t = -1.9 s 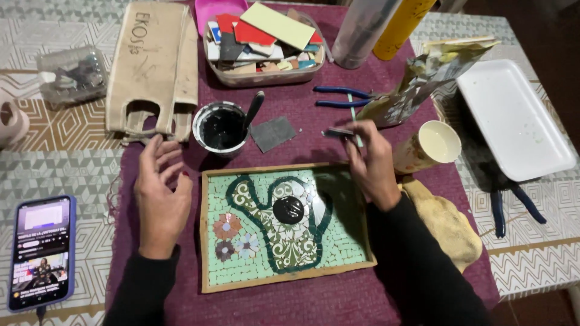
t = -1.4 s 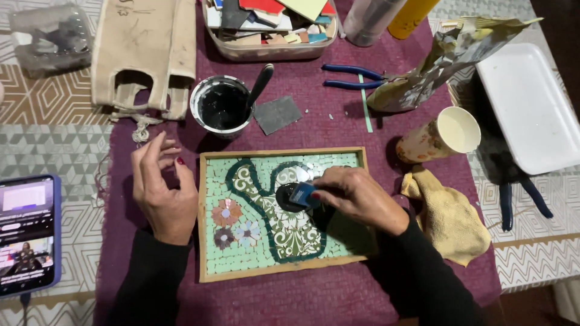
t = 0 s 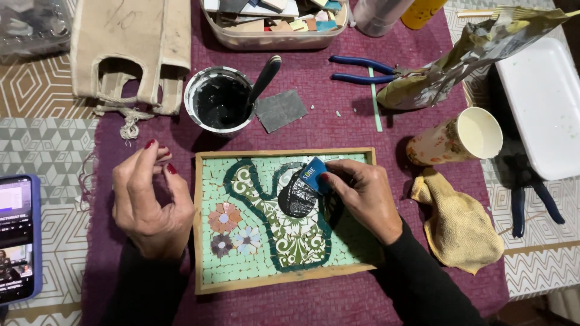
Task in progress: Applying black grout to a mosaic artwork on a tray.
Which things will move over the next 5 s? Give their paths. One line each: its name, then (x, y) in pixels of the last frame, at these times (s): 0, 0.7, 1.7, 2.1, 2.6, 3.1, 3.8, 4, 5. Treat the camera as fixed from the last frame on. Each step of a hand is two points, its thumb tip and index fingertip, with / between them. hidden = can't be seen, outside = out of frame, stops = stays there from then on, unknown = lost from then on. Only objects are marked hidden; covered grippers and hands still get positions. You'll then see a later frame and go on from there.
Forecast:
small blue plastic card: (314, 175) (325, 179) (329, 181) (330, 174) (309, 175) (292, 174) (294, 171) (287, 176) (274, 189)
left hand: (164, 158)/(156, 139) (166, 159)/(161, 140) (166, 160)/(164, 144) (165, 162)/(164, 144) (161, 165)/(163, 149) (165, 168)/(168, 146) stops
right hand: (325, 177)/(323, 166) (331, 181)/(334, 173) (335, 185)/(339, 177) (334, 180)/(335, 176) (312, 192)/(310, 183) (304, 193)/(298, 184) (310, 185)/(300, 178) (302, 191)/(293, 185) (288, 201)/(284, 198)

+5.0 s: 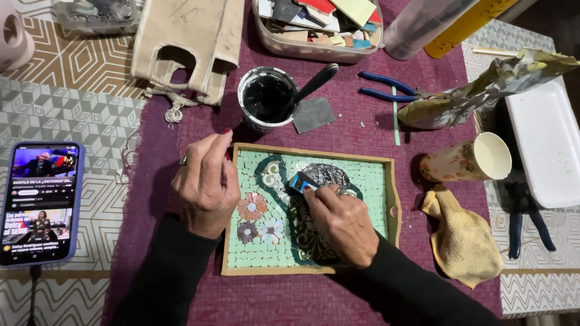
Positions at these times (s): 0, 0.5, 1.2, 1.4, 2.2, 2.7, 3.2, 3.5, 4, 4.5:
small blue plastic card: (303, 184) (306, 178) (314, 183) (311, 186) (300, 206) (292, 202) (310, 199) (315, 199) (302, 226) (323, 221)
right hand: (315, 196)/(311, 193) (324, 186)/(321, 186) (334, 192)/(328, 191) (327, 197)/(321, 196) (317, 212)/(309, 204) (305, 213)/(300, 214) (331, 205)/(321, 196) (329, 212)/(321, 198) (316, 241)/(307, 231) (341, 223)/(337, 223)

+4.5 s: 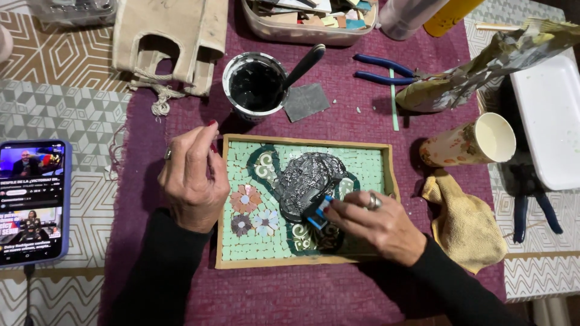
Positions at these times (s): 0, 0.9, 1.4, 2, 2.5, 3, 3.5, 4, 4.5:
small blue plastic card: (318, 211) (323, 219) (305, 221) (325, 228) (304, 230) (323, 229) (326, 178) (330, 212) (334, 171)
right hand: (337, 212)/(333, 213) (342, 225)/(335, 228) (318, 226)/(314, 230) (345, 237)/(340, 239) (323, 234)/(313, 235) (349, 236)/(338, 235) (341, 183)/(339, 184) (343, 231)/(333, 217) (351, 179)/(341, 170)

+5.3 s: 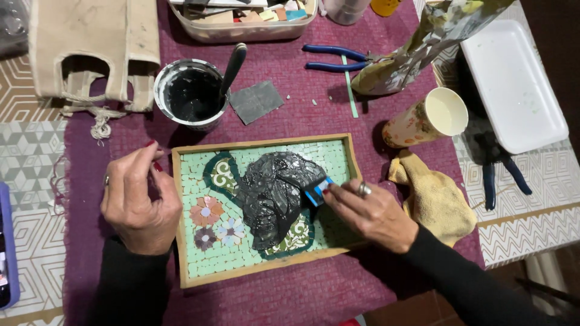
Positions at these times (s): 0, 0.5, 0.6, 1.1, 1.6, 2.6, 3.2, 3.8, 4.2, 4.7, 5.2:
small blue plastic card: (318, 190) (295, 178) (300, 186) (279, 162) (305, 188) (318, 179) (317, 175) (308, 208) (303, 189) (277, 193) (309, 225)
left hand: (151, 166)/(150, 143) (147, 165)/(147, 143) (147, 167)/(148, 143) (142, 164)/(152, 144) (145, 163)/(153, 143) (150, 166)/(149, 142) (149, 165)/(152, 144) (154, 168)/(155, 144) (148, 167)/(157, 145) (151, 166)/(162, 144) (151, 166)/(162, 145)
right hand: (339, 200)/(327, 190) (310, 188)/(301, 180) (314, 198)/(305, 189) (299, 169)/(290, 165) (318, 195)/(311, 194) (330, 193)/(323, 183) (338, 185)/(329, 174) (322, 222)/(313, 211) (322, 194)/(314, 192) (286, 198)/(278, 197) (326, 229)/(311, 232)

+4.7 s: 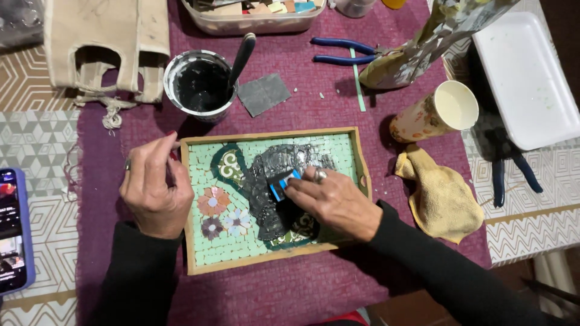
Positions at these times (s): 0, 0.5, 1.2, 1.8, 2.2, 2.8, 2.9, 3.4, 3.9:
small blue plastic card: (285, 185) (315, 217) (278, 205) (313, 219) (337, 217) (333, 209) (341, 213) (278, 158) (258, 199)
right hand: (294, 190)/(286, 188) (332, 221)/(318, 224) (290, 210)/(281, 210) (340, 229)/(328, 224) (362, 228)/(342, 222) (354, 219)/(338, 213) (364, 226)/(348, 218) (295, 168)/(284, 163) (270, 209)/(263, 209)

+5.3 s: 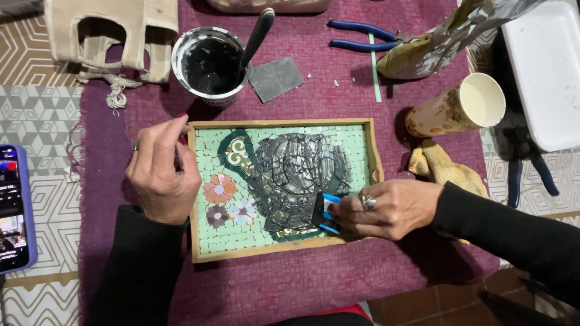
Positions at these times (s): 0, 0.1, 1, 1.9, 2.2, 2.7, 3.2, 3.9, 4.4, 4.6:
small blue plastic card: (326, 213) (317, 214) (277, 223) (292, 223) (301, 220) (329, 216) (322, 217) (302, 180) (249, 177) (260, 187)
right hand: (357, 224)/(345, 222) (337, 217)/(326, 219) (292, 227)/(294, 228) (316, 227)/(312, 225) (329, 226)/(326, 222) (352, 228)/(351, 220) (344, 224)/(344, 221) (325, 193)/(310, 189) (262, 187)/(261, 189) (273, 193)/(271, 196)

